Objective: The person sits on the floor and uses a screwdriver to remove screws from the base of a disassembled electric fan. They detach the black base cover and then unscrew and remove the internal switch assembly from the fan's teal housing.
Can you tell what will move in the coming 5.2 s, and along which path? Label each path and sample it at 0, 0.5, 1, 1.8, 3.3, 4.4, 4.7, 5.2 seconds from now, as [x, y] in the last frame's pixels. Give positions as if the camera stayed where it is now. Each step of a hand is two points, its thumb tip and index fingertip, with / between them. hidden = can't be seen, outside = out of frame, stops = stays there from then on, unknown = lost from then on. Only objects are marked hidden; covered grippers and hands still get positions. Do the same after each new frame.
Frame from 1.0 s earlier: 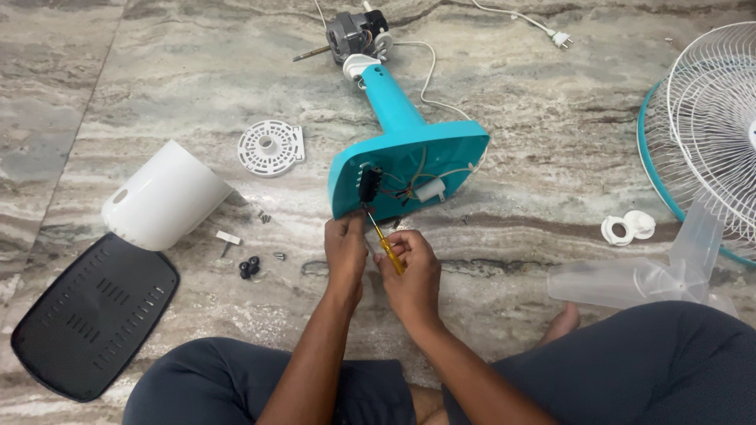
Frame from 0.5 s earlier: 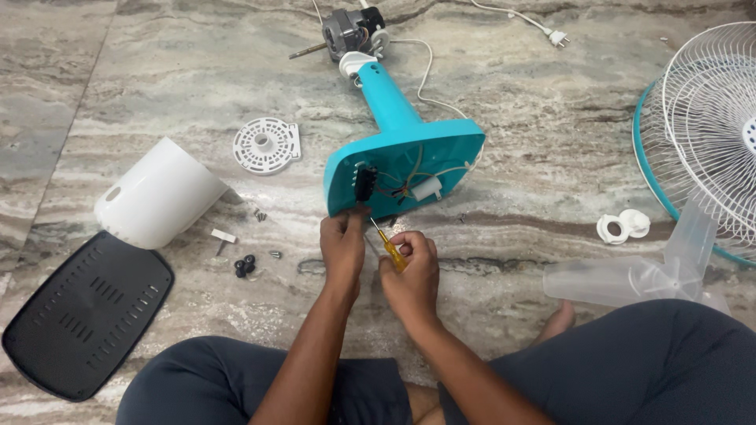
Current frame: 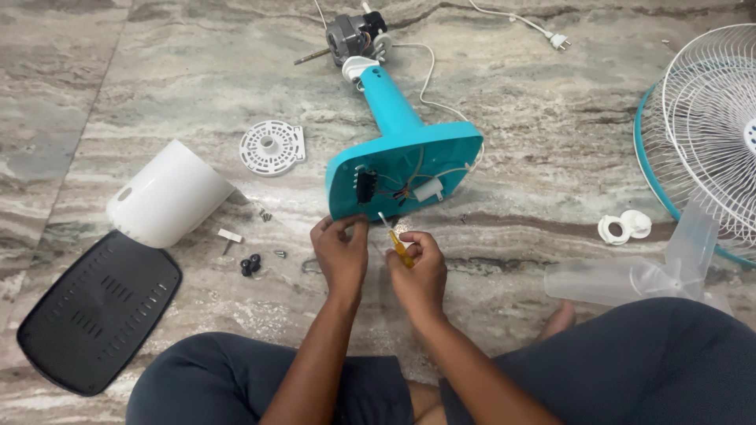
yellow-handled screwdriver: [396, 241] [415, 230] [482, 187] [476, 198] [427, 208] [390, 183] [390, 182] [411, 198]
black push-button switch assembly: [365, 187] [365, 187] [365, 187] [365, 187] [363, 184] [359, 187] [361, 189] [385, 211]
left hand: [363, 219]/[360, 220] [400, 255]/[397, 247] [421, 240]/[417, 226] [461, 224]/[454, 212] [360, 208]/[358, 194] [360, 204]/[346, 175] [361, 205]/[348, 177] [375, 217]/[371, 205]
right hand: [390, 252]/[401, 239] [399, 242]/[402, 249] [466, 206]/[469, 208] [466, 214]/[467, 211] [409, 208]/[412, 214] [367, 186]/[375, 185] [369, 189]/[379, 186] [396, 215]/[400, 206]

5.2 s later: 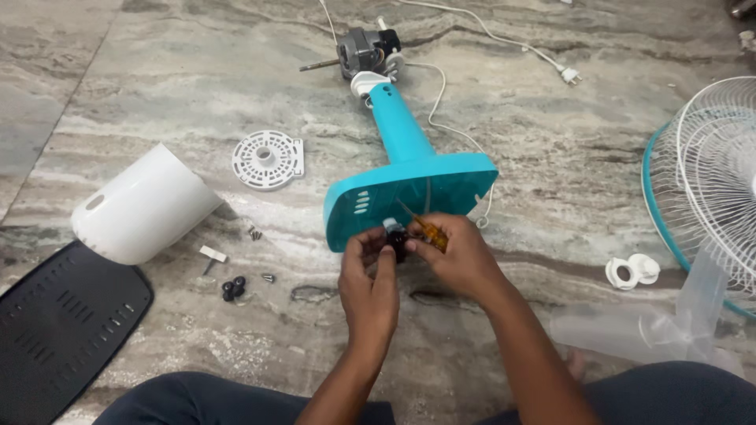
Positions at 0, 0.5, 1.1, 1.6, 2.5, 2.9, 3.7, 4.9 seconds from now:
yellow-handled screwdriver: [425, 228] [441, 275] [489, 223] [489, 218] [465, 229] [441, 239] [493, 236] [475, 261]
black push-button switch assembly: [396, 241] [420, 278] [388, 276] [400, 291] stops
white capacitor: hidden [435, 229] [433, 247] stops
white power cord: [430, 120] [430, 120] [431, 124] [434, 123] [437, 126] [437, 126] [436, 135] [440, 140]
left hand: [386, 249]/[382, 233] [397, 259]/[423, 266] [413, 289]/[388, 257] [414, 292]/[394, 261] [371, 289]/[386, 275] [390, 278]/[377, 268] [357, 306]/[355, 293] [360, 300]/[358, 288]
right hand: [408, 246]/[412, 236] [442, 289]/[424, 262] [483, 240]/[470, 230] [488, 237]/[476, 228] [449, 251]/[456, 249] [422, 259]/[442, 261] [488, 250]/[486, 246] [472, 273]/[476, 263]

